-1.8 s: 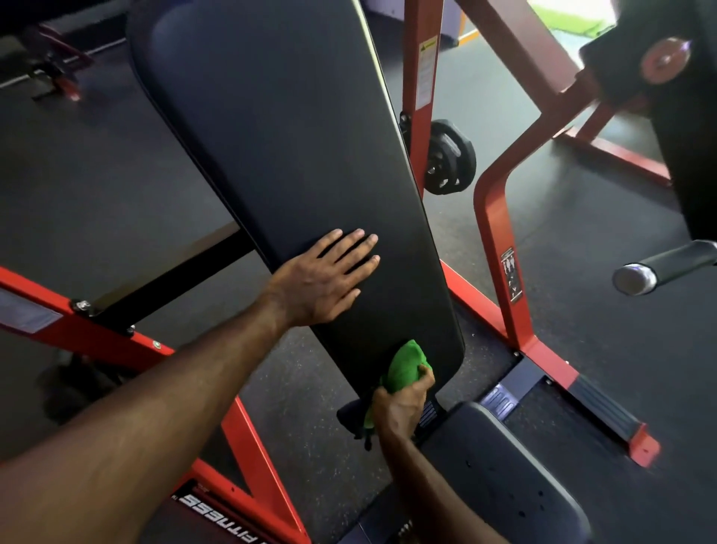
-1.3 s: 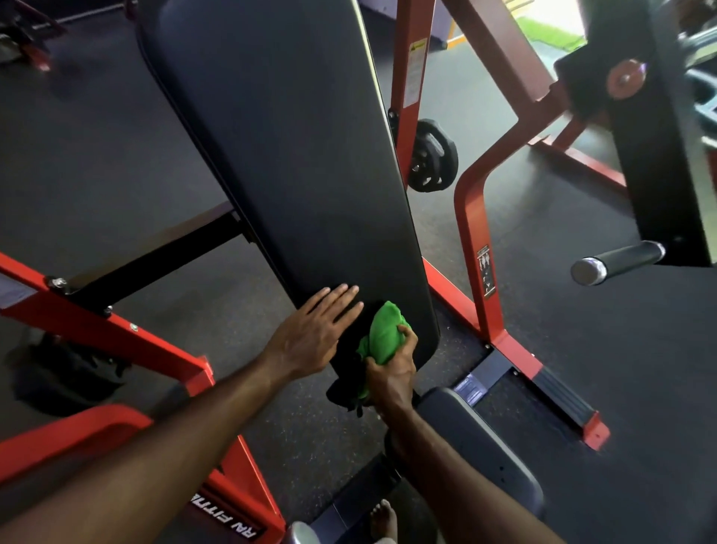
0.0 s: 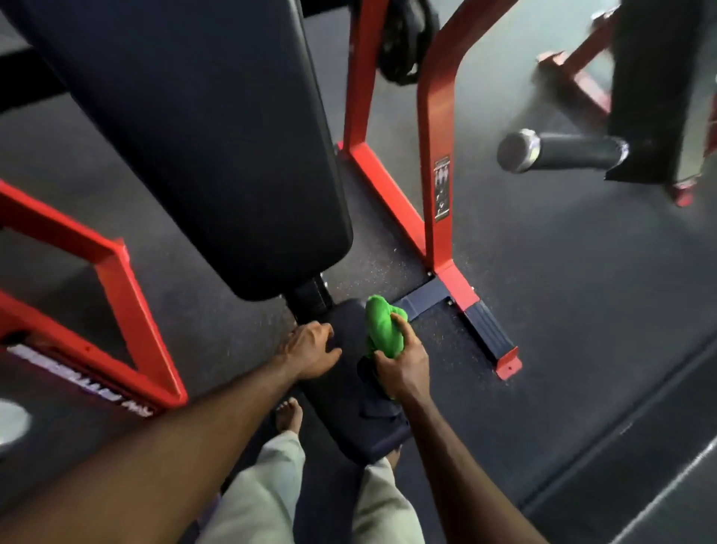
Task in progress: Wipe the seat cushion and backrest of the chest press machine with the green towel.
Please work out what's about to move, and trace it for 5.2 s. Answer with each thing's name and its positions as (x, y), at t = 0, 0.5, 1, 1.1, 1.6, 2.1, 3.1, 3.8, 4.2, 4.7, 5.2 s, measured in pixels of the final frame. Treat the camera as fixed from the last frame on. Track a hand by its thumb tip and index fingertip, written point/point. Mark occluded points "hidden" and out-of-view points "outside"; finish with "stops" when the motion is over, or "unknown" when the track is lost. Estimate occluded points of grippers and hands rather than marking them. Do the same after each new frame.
green towel: (384, 329) (396, 367) (372, 339) (361, 369) (348, 330) (330, 360) (308, 362) (315, 323) (322, 323) (357, 308) (376, 321)
left hand: (341, 352)/(330, 338) (353, 404)/(333, 392) (340, 392)/(317, 383) (332, 391)/(311, 383) (325, 391)/(309, 378) (322, 385)/(300, 382) (318, 391)/(295, 385) (315, 390)/(293, 388) (324, 389)/(305, 381) (341, 383)/(331, 366) (342, 382)/(331, 366)
right hand: (375, 357)/(393, 317) (395, 393)/(401, 356) (369, 364)/(373, 332) (366, 396)/(350, 366) (353, 346)/(348, 320) (343, 382)/(320, 361) (322, 372)/(297, 356) (315, 339)/(312, 319) (322, 341)/(324, 326) (354, 309)/(363, 298) (367, 317)/(384, 330)

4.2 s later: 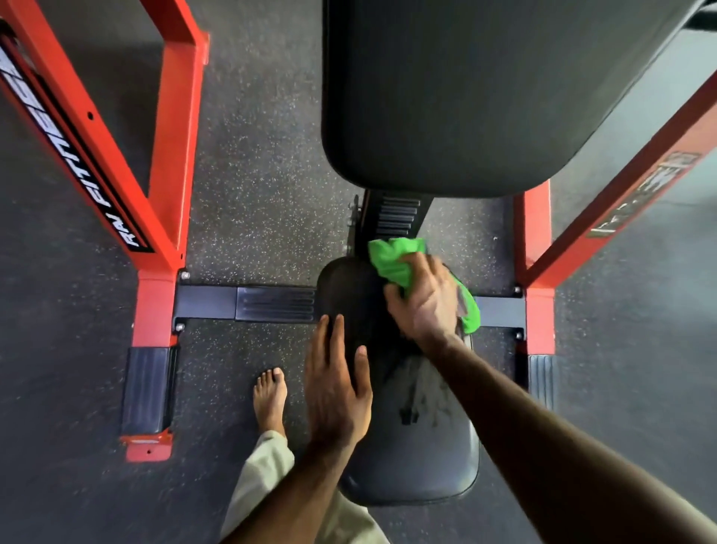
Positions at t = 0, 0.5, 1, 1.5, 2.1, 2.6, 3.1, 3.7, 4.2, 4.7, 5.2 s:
green towel: (406, 264) (457, 275) (471, 310) (475, 398) (465, 294) (417, 261) (369, 254) (337, 294) (348, 348) (348, 379) (385, 426)
left hand: (358, 350)/(338, 321) (381, 356)/(381, 325) (383, 355)/(381, 326) (385, 355)/(383, 326) (386, 358)/(384, 328) (383, 356)/(373, 323) (354, 357)/(349, 327) unknown
right hand: (391, 286)/(405, 269) (455, 273)/(471, 267) (469, 297)/(468, 325) (485, 374)/(479, 408) (461, 289)/(474, 286) (406, 270)/(397, 253) (361, 261)/(354, 242) (277, 374)/(313, 353) (304, 437)/(328, 415) (305, 460)/(317, 445) (336, 474)/(336, 448)

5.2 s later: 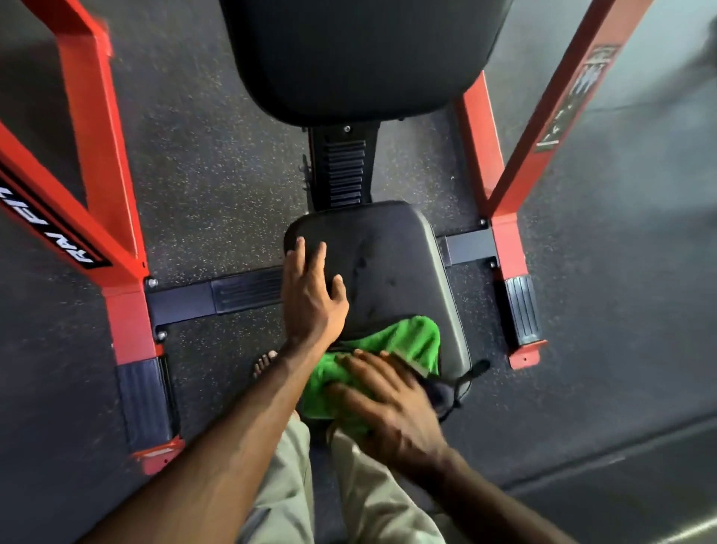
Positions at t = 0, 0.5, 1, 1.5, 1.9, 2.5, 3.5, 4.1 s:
green towel: (375, 357) (430, 292) (423, 253) (381, 235) (451, 323) (456, 361) (446, 424) (438, 345)
left hand: (336, 279)/(319, 247) (342, 286)/(349, 258) (337, 277)/(339, 247) (307, 268)/(306, 238) (369, 269)/(364, 257) (365, 320)/(364, 293) (377, 343)/(382, 309) (354, 329)/(334, 294)
right hand: (339, 410)/(334, 388) (418, 329)/(425, 293) (394, 273)/(399, 238) (361, 271)/(352, 239) (420, 354)/(427, 318) (417, 373)/(435, 347) (418, 407)/(462, 417) (422, 365)/(437, 333)

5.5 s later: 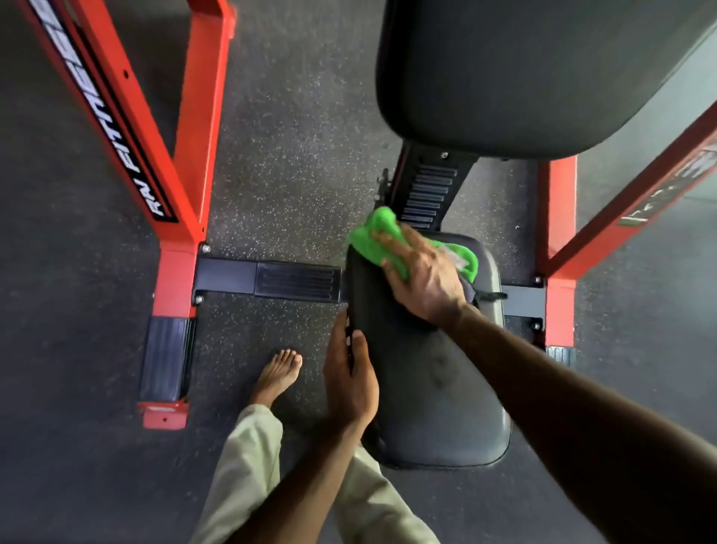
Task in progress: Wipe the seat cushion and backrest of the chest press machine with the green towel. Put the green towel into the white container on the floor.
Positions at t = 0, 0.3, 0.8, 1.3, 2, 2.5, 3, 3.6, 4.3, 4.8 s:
green towel: (398, 245) (355, 255) (345, 259) (414, 244) (424, 385) (491, 416) (454, 426) outside hidden hidden
left hand: (355, 333)/(346, 310) (339, 345)/(340, 326) (337, 345)/(335, 325) (345, 338)/(346, 323) (347, 336)/(351, 344) (375, 361)/(347, 361) (381, 397)/(379, 410) outside/(529, 489) unknown
right hand: (387, 262)/(382, 231) (337, 277)/(337, 267) (320, 286)/(322, 280) (392, 265)/(392, 243) (395, 425)/(399, 390) (443, 436)/(464, 408) (421, 482)/(450, 423) outside unknown

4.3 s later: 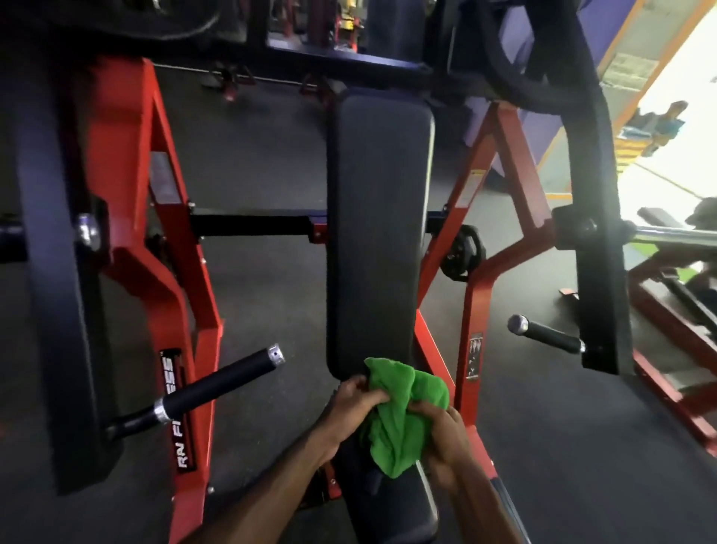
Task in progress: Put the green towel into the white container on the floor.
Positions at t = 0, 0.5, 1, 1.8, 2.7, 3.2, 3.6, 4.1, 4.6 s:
green towel: (400, 413) (361, 386) (248, 463) outside outside outside outside outside outside
left hand: (391, 394)/(388, 389) (330, 386)/(319, 377) (159, 488)/(149, 492) unknown
right hand: (407, 414)/(403, 403) (388, 371)/(385, 356) (283, 422)/(267, 408) outside unknown

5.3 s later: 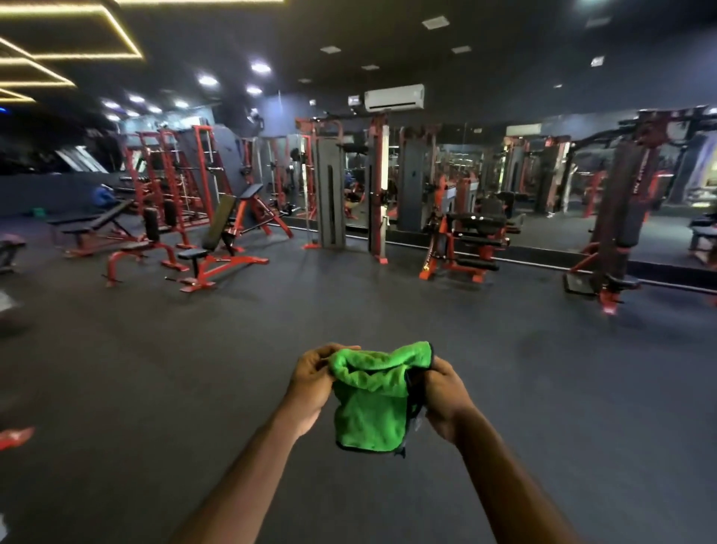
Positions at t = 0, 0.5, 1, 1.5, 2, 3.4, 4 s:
green towel: (376, 393) (361, 301) (336, 262) (277, 252) (227, 253) (54, 287) outside
left hand: (347, 372)/(357, 362) (339, 275)/(350, 288) (328, 250)/(327, 256) (268, 244)/(266, 246) (218, 251)/(215, 252) (40, 291)/(41, 293) outside
right hand: (404, 387)/(392, 367) (380, 298)/(370, 289) (348, 255)/(339, 256) (279, 242)/(276, 248) (228, 246)/(225, 248) (58, 284)/(47, 275) outside

